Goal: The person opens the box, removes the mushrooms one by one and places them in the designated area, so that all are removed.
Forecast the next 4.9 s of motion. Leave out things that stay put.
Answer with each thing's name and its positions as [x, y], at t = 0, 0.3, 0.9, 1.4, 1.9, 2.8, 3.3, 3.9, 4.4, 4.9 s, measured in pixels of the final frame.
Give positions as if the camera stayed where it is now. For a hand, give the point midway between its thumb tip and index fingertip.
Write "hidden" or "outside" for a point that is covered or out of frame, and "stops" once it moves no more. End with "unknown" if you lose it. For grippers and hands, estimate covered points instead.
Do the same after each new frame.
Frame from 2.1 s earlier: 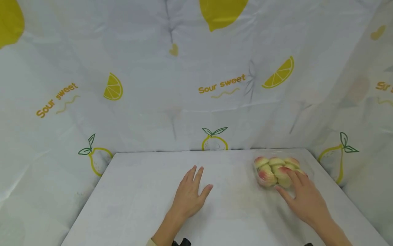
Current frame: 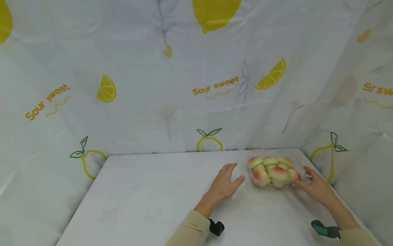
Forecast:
clear plastic clamshell box of mushrooms: [275, 170] [275, 170] [272, 171] [267, 172] [262, 174] [248, 175] [238, 175] [226, 176] [217, 178] [211, 181]
pale yellow toy mushroom with red-tipped cap: [279, 176] [279, 176] [277, 177] [271, 178] [267, 180] [252, 181] [241, 180] [227, 182] [219, 185] [212, 187]
left hand: [245, 170] [252, 171] [256, 173] [256, 172] [253, 173] [237, 175] [226, 175] [212, 177] [203, 181] [197, 184]
right hand: [306, 173] [305, 173] [303, 175] [297, 177] [292, 178] [277, 179] [267, 180] [252, 180] [243, 182] [238, 185]

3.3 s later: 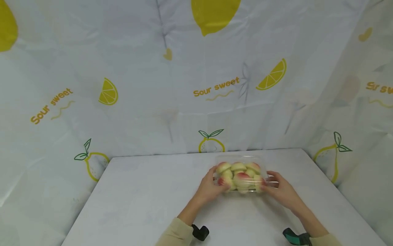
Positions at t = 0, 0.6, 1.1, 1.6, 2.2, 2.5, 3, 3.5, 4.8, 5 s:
clear plastic clamshell box of mushrooms: [239, 176] [227, 177] [219, 179] [213, 182] [207, 185] [206, 185] [207, 185] stops
pale yellow toy mushroom with red-tipped cap: [243, 181] [229, 183] [220, 186] [214, 189] [208, 192] [207, 193] [208, 193] [210, 193] stops
left hand: [228, 176] [214, 178] [205, 182] [199, 185] [191, 188] [190, 189] [191, 189] [193, 188] stops
right hand: [269, 181] [254, 181] [245, 183] [240, 186] [233, 191] [232, 191] [234, 191] [238, 192] stops

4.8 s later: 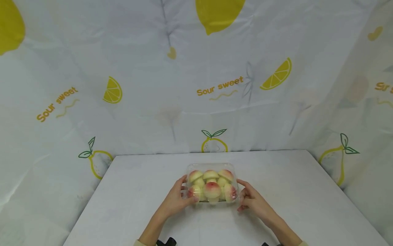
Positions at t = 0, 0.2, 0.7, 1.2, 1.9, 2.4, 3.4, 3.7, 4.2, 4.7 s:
pale yellow toy mushroom with red-tipped cap: [212, 191] [213, 191] [217, 198] stops
left hand: [196, 187] [196, 187] [196, 186] [194, 185] [197, 187] [198, 190] [199, 194] stops
right hand: [243, 192] [243, 192] [244, 191] [243, 186] [241, 181] [244, 177] [247, 165] [246, 160] [244, 157] [241, 159]

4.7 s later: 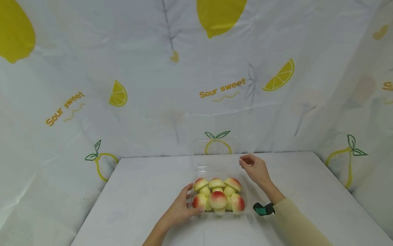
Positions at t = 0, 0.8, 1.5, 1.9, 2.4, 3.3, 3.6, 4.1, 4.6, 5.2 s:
right hand: [245, 160] [244, 166] [245, 169] [247, 170] [244, 172] [231, 188] [226, 193] [222, 199] [221, 202] [221, 203]

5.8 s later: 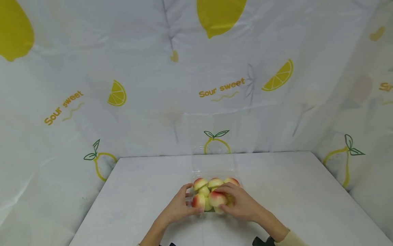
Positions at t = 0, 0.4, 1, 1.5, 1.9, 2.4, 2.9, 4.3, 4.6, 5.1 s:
pale yellow toy mushroom with red-tipped cap: [218, 201] [219, 198] [224, 195] [232, 188] [240, 179] [250, 171] [257, 169] stops
right hand: [222, 201] [224, 198] [227, 193] [236, 186] [246, 178] [257, 169] [263, 166] [265, 166] [265, 165] [267, 163]

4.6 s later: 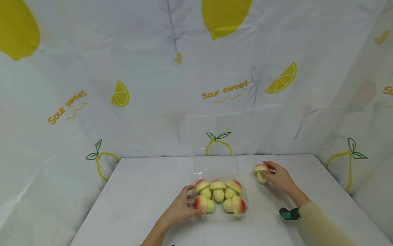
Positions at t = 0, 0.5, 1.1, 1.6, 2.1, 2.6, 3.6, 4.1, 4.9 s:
right hand: [267, 168] [269, 165] [262, 167] [252, 171] [241, 175] [231, 177] [221, 182] stops

